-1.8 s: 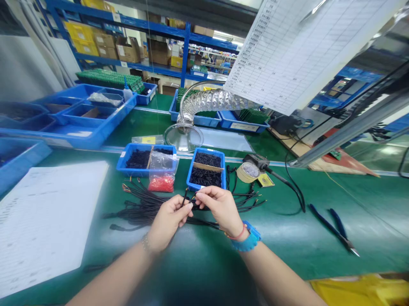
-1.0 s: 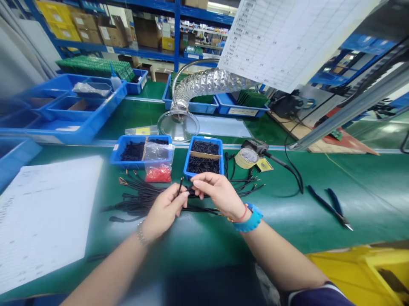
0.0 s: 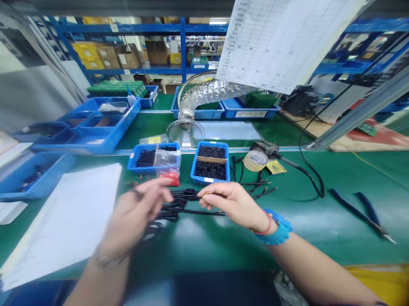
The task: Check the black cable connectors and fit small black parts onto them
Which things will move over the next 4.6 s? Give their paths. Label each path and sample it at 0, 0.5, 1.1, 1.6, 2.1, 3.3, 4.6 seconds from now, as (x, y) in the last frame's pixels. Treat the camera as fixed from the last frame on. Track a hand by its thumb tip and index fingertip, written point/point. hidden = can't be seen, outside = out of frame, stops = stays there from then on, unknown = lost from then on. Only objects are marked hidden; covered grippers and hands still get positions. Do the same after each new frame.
bunch of thin black cables: (142, 200) (192, 199) (186, 197) (185, 196) stops
left hand: (169, 189)/(178, 185) (205, 197)/(201, 208) (199, 192)/(204, 200) (197, 189)/(203, 196) (195, 188)/(199, 193) stops
right hand: (206, 196)/(200, 197) (206, 192)/(203, 199) (215, 169)/(215, 171) (214, 167)/(213, 171) (205, 171)/(206, 172) (198, 185)/(198, 186) (201, 185)/(201, 186)

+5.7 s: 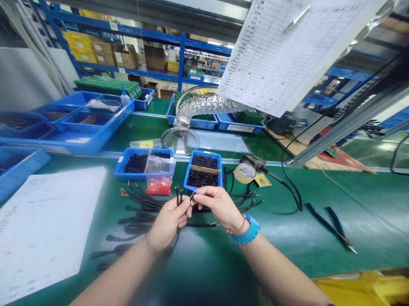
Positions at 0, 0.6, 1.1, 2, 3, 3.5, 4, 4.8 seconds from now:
bunch of thin black cables: (179, 204) (128, 202) (141, 209) (175, 208) stops
left hand: (191, 198)/(192, 204) (131, 182)/(142, 187) (152, 206)/(162, 206) (185, 196)/(191, 198) (188, 196)/(191, 200) (189, 199)/(187, 205) (189, 199)/(186, 205) (189, 198)/(192, 204)
right hand: (195, 195)/(194, 199) (217, 221)/(217, 224) (222, 215)/(215, 218) (210, 172)/(208, 173) (202, 171)/(203, 177) (196, 186)/(194, 186) (194, 191)/(192, 191) (199, 185)/(198, 184)

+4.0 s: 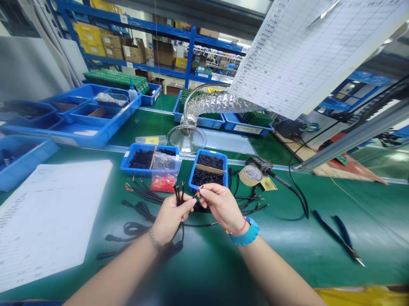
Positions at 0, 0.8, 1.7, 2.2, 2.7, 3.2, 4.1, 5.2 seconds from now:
bunch of thin black cables: (180, 207) (182, 207) (183, 207) (183, 207) (182, 207) (185, 212) (186, 213) (183, 210)
left hand: (195, 200)/(191, 205) (195, 199)/(197, 205) (196, 200)/(194, 204) (194, 196)/(196, 204) (195, 198)/(196, 207) (201, 208)/(202, 211) (202, 209)/(202, 224) (196, 201)/(202, 206)
right hand: (201, 192)/(199, 191) (206, 187)/(205, 185) (201, 197)/(200, 186) (210, 185)/(212, 175) (199, 195)/(203, 181) (219, 226)/(218, 229) (210, 210)/(208, 214) (211, 176)/(210, 177)

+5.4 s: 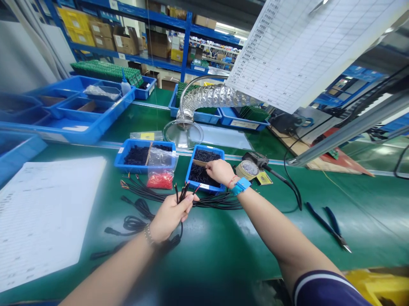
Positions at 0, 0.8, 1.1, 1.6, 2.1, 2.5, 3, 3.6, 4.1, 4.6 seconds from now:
right hand: (209, 170)/(208, 171) (204, 169)/(204, 172) (198, 180)/(200, 183) (195, 194)/(195, 196) (204, 181)/(203, 182) (203, 183)/(202, 185) (201, 189)/(201, 187) (197, 191)/(197, 192) (206, 183)/(202, 181) (200, 189)/(196, 190)

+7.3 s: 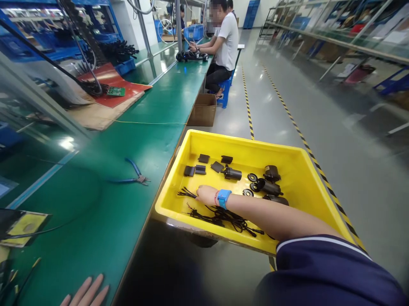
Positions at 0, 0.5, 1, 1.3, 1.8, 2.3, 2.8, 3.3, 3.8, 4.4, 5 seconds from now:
bunch of thin black cables: (199, 198) (220, 211) hidden hidden hidden hidden hidden hidden hidden hidden hidden
right hand: (195, 200)/(198, 199) (223, 216)/(221, 213) (118, 289)/(107, 273) unknown

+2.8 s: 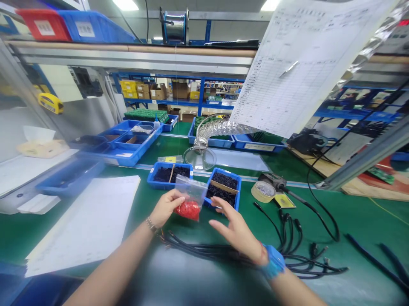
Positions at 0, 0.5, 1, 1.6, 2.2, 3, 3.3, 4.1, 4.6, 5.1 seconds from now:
clear bag of red parts: (189, 200) (192, 213) (191, 217) (191, 220) (190, 220) (190, 221) (189, 222) (188, 219) stops
left hand: (185, 199)/(186, 200) (188, 206)/(191, 209) (190, 210)/(193, 209) (187, 208)/(189, 210) (185, 207)/(190, 208) (188, 212)/(190, 209) (188, 212)/(190, 213) (184, 206)/(188, 208) (180, 203)/(189, 203) (189, 221)/(194, 221)
right hand: (213, 220)/(211, 199) (197, 208)/(192, 208) (201, 209)/(197, 211) (197, 210)/(194, 212) (195, 209)/(193, 211) (196, 211)/(194, 214) (195, 213)/(194, 216) (199, 210)/(197, 212) (202, 206)/(201, 210) (200, 209)/(198, 206)

